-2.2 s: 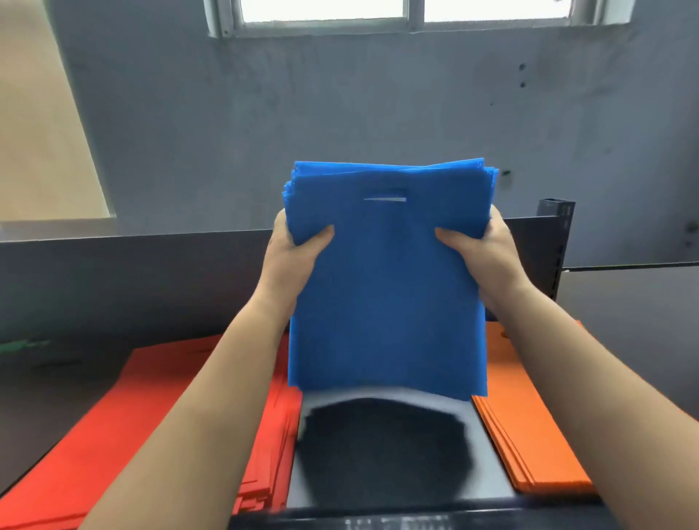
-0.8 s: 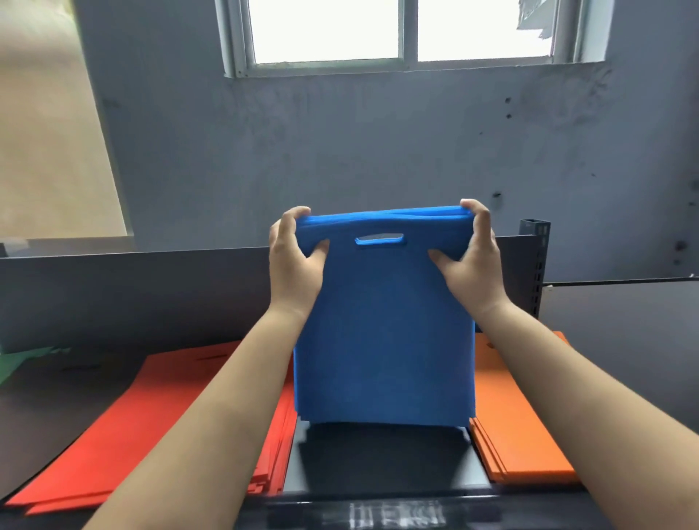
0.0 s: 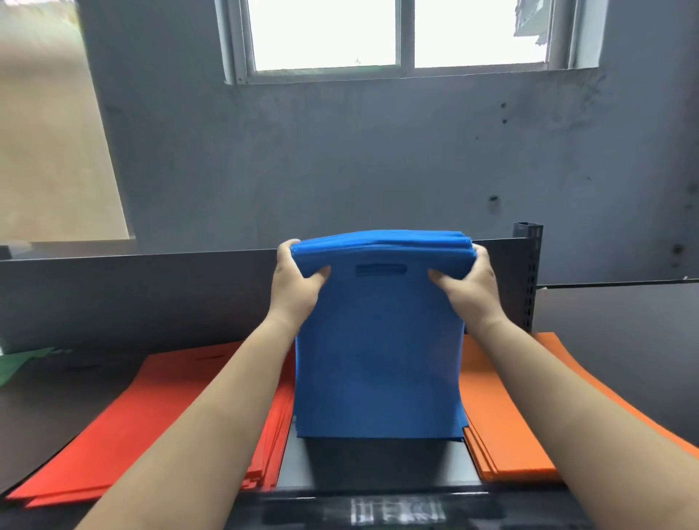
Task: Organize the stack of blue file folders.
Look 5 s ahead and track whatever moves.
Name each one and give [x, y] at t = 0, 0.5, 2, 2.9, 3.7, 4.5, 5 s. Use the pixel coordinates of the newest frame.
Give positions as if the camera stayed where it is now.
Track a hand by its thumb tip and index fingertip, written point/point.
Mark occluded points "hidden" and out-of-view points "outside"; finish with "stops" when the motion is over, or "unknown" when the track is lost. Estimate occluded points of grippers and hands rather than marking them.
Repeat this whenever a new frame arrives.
stack of blue bag-style folders: [380, 337] [377, 327] [365, 300] [366, 306] [363, 313] [369, 357] [375, 403]
left hand: [329, 264]/[300, 240] [325, 261]/[286, 238] [313, 287]/[309, 273] [312, 320]/[305, 297] [311, 332]/[295, 302] [310, 357]/[307, 333] [314, 399]/[316, 393]
right hand: [429, 269]/[453, 243] [422, 264]/[446, 234] [417, 295]/[424, 282] [414, 321]/[421, 297] [414, 343]/[434, 296] [430, 370]/[424, 323] [432, 409]/[435, 387]

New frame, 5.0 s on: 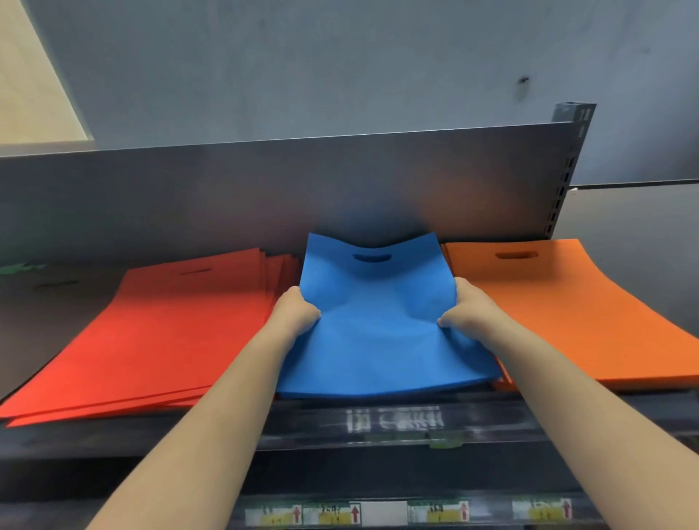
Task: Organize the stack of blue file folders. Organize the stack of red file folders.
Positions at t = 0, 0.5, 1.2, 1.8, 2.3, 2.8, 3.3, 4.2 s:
stack of red bag-style folders: [164, 330] [164, 330] [164, 330] [164, 330] [164, 330] [173, 333] [176, 331] [180, 328]
left hand: [313, 312]/[315, 305] [320, 314]/[314, 309] [326, 311]/[307, 298] [216, 343]/[218, 316] [176, 402]/[189, 368] [179, 384]/[194, 358] [191, 385]/[200, 358] [199, 393]/[211, 353]
right hand: [441, 320]/[444, 297] [443, 314]/[455, 284] [439, 314]/[456, 300] [239, 349]/[251, 317] [218, 363]/[250, 336] [249, 330]/[279, 310] [240, 317]/[260, 317] [243, 335]/[257, 321]

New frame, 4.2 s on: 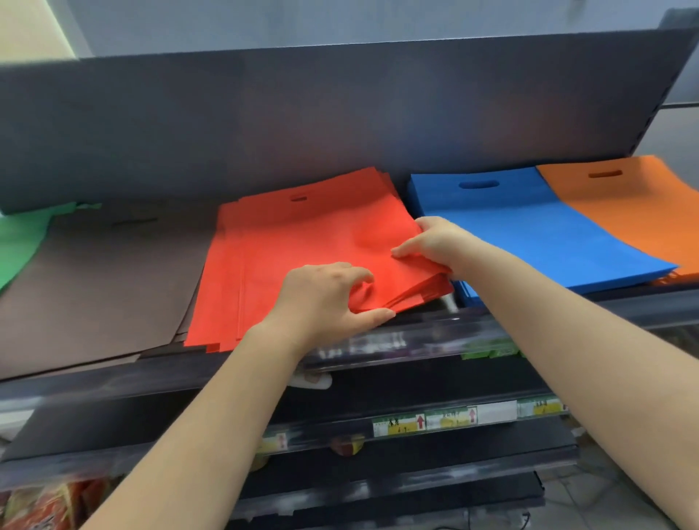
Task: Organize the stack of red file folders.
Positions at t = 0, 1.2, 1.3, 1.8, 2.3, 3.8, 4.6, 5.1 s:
stack of red bag-style folders: [317, 254] [370, 248] [370, 238] [347, 162] [335, 150] [345, 166] [340, 149] [336, 159]
left hand: [392, 305]/[374, 272] [309, 239]/[281, 198] [305, 228]/[276, 184] [275, 128]/[201, 58] [252, 99]/[204, 49] [264, 92]/[233, 68] [244, 69]/[229, 54] [252, 101]/[227, 80]
right hand: [387, 257]/[392, 243] [434, 231]/[425, 223] [433, 215]/[428, 210] [404, 127]/[438, 87] [385, 95]/[433, 55] [400, 101]/[431, 80] [399, 73]/[426, 63] [390, 99]/[423, 71]

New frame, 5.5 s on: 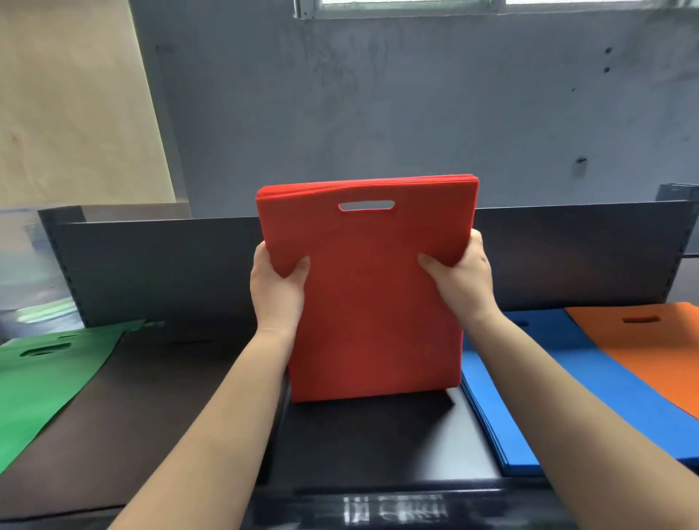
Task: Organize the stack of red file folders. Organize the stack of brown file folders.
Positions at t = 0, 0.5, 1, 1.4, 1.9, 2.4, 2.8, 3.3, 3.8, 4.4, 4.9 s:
stack of red bag-style folders: [372, 290] [370, 297] [374, 295] [374, 303] [372, 338] [376, 386] [381, 392] [386, 391] [391, 392] [337, 397] [337, 397]
left hand: [304, 253]/[288, 239] [302, 271]/[292, 257] [306, 276]/[300, 260] [305, 279]/[302, 264] [309, 299]/[306, 283] [321, 352]/[315, 351] [325, 358]/[317, 366] [328, 367]/[315, 361] [359, 393]/[346, 377] [152, 429]/[150, 411] [138, 444]/[148, 428]
right hand: [419, 251]/[446, 231] [422, 266]/[443, 247] [434, 266]/[444, 244] [435, 272]/[444, 249] [428, 293]/[429, 280] [425, 346]/[439, 342] [419, 351]/[432, 333] [414, 367]/[421, 348] [392, 388]/[397, 372] [212, 421]/[231, 401] [218, 421]/[263, 399]

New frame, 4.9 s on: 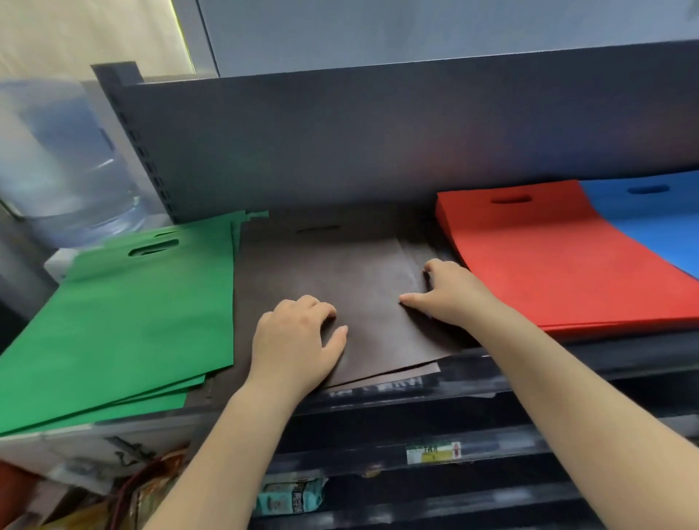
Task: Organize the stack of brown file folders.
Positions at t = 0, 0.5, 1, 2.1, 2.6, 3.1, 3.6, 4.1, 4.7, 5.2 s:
stack of brown bag-style folders: [328, 290] [334, 291] [342, 289] [410, 255] [411, 249] [379, 117] [384, 111] [401, 127] [389, 188] [394, 174]
left hand: [344, 320]/[335, 308] [348, 317]/[337, 308] [353, 312]/[346, 302] [298, 291]/[298, 280] [261, 208]/[333, 238] [286, 192]/[257, 137] [305, 85]/[290, 64] [313, 112]/[297, 79] [293, 66]/[257, 38] [308, 77]/outside
right hand: [398, 297]/[425, 276] [411, 279]/[445, 275] [402, 287]/[430, 240] [493, 240]/[495, 208] [503, 237]/[506, 198] [471, 175]/[481, 116] [438, 94]/[458, 42] [466, 120]/[490, 71] [468, 94]/[512, 25] [473, 88]/outside

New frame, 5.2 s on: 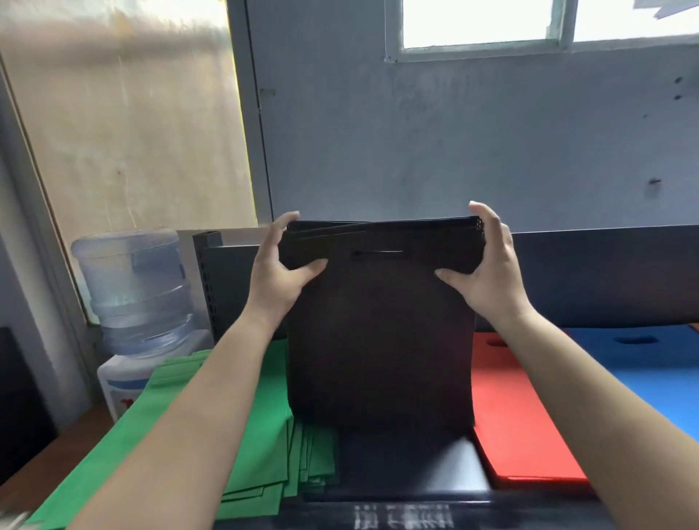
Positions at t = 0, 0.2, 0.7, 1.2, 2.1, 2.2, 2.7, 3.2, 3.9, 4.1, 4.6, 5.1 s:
stack of brown bag-style folders: [381, 326] [382, 325] [385, 324] [395, 315] [397, 321] [397, 324] [396, 327] [395, 326] [399, 327] [400, 326] [399, 325] [395, 305]
left hand: [325, 263]/[298, 216] [327, 260]/[301, 216] [328, 277]/[319, 260] [348, 303]/[345, 292] [343, 269]/[318, 242] [342, 251]/[310, 209] [341, 237]/[331, 226] [339, 238]/[329, 227] [333, 226]/[330, 227] [332, 225]/[330, 226] [349, 277]/[337, 260] [340, 290]/[340, 284]
right hand: [436, 271]/[469, 204] [436, 272]/[462, 214] [430, 306]/[441, 280] [436, 320]/[441, 295] [443, 276]/[491, 210] [441, 263]/[469, 197] [442, 251]/[472, 225] [447, 253]/[468, 229] [452, 249]/[476, 229] [454, 250]/[484, 233] [446, 294]/[473, 255] [447, 300]/[463, 280]

